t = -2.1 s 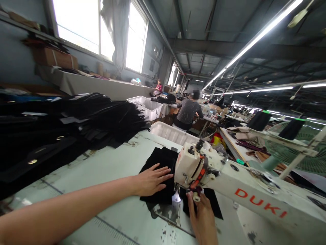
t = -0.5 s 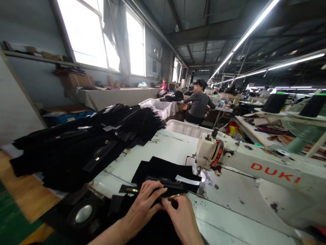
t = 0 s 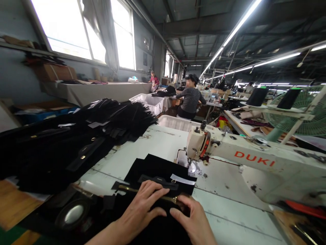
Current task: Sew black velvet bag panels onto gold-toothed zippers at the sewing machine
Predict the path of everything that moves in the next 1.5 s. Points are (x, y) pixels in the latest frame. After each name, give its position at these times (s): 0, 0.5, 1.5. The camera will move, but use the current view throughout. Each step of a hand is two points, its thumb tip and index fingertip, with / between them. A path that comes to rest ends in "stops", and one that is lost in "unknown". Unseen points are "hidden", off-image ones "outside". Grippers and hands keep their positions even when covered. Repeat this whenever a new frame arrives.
left hand: (166, 205)/(169, 191) (177, 211)/(175, 198) (167, 203)/(171, 202)
right hand: (172, 208)/(168, 204) (178, 207)/(176, 207) (187, 197)/(190, 204)

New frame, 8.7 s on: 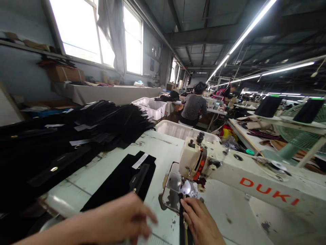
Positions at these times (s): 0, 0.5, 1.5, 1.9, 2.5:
black velvet panel with leather strip and white label: (124, 182) (145, 210) (153, 200) (156, 194) (155, 193)
gold-toothed black zipper: (185, 225) (177, 223) (181, 220) (182, 215) (183, 212)
left hand: (155, 195)/(159, 190) (168, 178)/(167, 177) (174, 222)/(186, 201) (172, 218)/(185, 198) (176, 208)/(187, 190)
right hand: (184, 211)/(179, 199) (184, 216)/(178, 201) (184, 217)/(181, 202) (185, 210)/(181, 197) (184, 202)/(182, 189)

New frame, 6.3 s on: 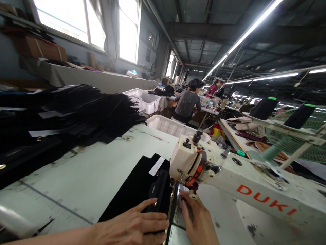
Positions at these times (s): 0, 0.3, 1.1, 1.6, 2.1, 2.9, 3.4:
black velvet panel with leather strip and white label: (139, 199) (140, 201) (139, 205) (139, 201) (145, 182) (152, 171) (152, 168)
gold-toothed black zipper: (170, 214) (169, 218) (168, 228) (169, 223) (169, 199) (173, 186) (173, 185)
left hand: outside/(182, 243) outside outside outside outside/(176, 212) (161, 237)/(176, 199) (162, 230)/(176, 193)
right hand: (184, 204)/(178, 192) (185, 201)/(176, 196) (181, 184)/(180, 187) (181, 213)/(170, 201) (180, 207)/(172, 195) (181, 212)/(173, 196) (181, 210)/(173, 194)

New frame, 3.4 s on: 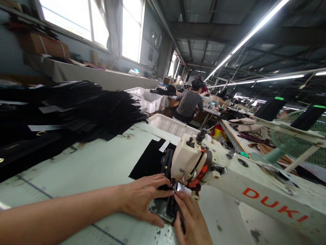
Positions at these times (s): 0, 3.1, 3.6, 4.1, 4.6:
black velvet panel with leather strip and white label: (153, 167) hidden hidden outside (199, 239)
gold-toothed black zipper: (174, 185) hidden hidden (173, 232) (166, 230)
plain black velvet panel: hidden hidden hidden (138, 225) (132, 221)

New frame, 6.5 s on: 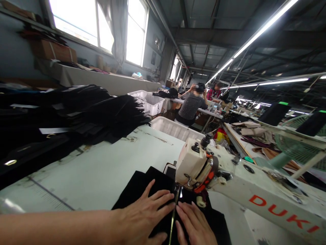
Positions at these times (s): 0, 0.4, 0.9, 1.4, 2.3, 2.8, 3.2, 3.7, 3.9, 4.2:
black velvet panel with leather strip and white label: (205, 223) (204, 222) (205, 220) (204, 219) (204, 218) (205, 217) (205, 216) outside outside outside
gold-toothed black zipper: (173, 218) (173, 218) (174, 216) (174, 213) (174, 213) (174, 215) (174, 213) outside outside outside
plain black velvet panel: (144, 208) (144, 206) (144, 204) (145, 202) (145, 201) (147, 202) (148, 201) (137, 234) (131, 244) outside
left hand: (157, 237)/(179, 207) (157, 237)/(180, 206) (156, 241)/(181, 206) (158, 240)/(180, 207) (156, 239)/(180, 206) (160, 233)/(183, 201) (159, 231)/(183, 200) (167, 239)/(178, 206) outside outside
right hand: (181, 219)/(175, 205) (179, 223)/(176, 206) (180, 220)/(176, 206) (178, 221)/(175, 208) (179, 219)/(176, 206) (181, 215)/(177, 200) (181, 216)/(177, 201) (182, 218)/(177, 201) outside outside

